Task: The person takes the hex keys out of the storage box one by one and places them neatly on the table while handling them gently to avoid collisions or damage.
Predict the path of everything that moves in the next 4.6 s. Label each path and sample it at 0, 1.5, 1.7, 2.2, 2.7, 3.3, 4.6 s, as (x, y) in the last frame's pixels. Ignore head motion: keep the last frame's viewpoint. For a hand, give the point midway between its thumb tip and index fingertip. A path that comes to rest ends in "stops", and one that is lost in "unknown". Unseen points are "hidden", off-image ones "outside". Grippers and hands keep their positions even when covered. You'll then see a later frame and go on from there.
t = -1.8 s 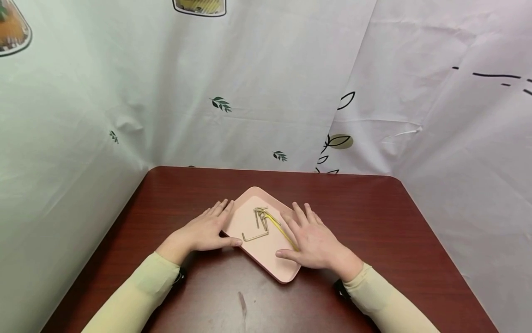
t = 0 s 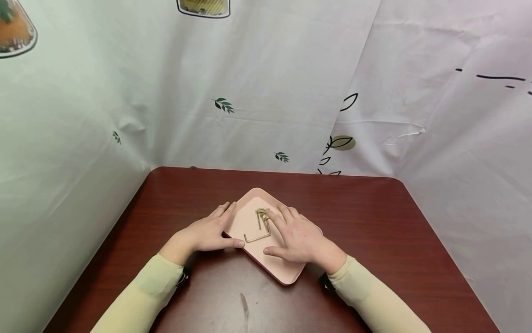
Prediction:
long yellow hex key: (268, 217) (268, 217) (268, 217) (268, 217) (268, 217) (268, 217) (281, 221)
right hand: (261, 232) (266, 233) (268, 234) (276, 239) (278, 239) (278, 239) (277, 234)

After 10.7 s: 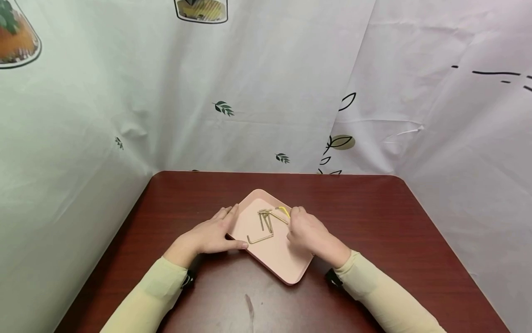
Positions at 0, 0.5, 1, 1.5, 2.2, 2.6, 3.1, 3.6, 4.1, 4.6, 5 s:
long yellow hex key: (287, 213) (292, 211) (299, 209) (305, 207) (316, 204) (320, 204) (324, 203) (328, 202) (332, 201) stops
right hand: (292, 228) (296, 226) (303, 226) (310, 223) (319, 220) (324, 220) (328, 219) (331, 217) (335, 215) (338, 214) (339, 213)

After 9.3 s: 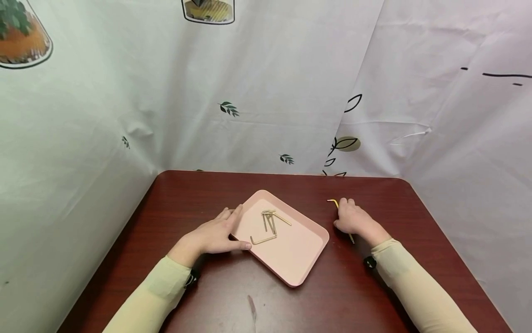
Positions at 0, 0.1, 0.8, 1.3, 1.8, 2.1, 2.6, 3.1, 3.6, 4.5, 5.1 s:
right hand: (340, 217) (340, 218) (336, 216) (331, 213) (327, 214) (322, 212) (313, 212) (309, 213) (302, 214) (288, 220) (284, 222)

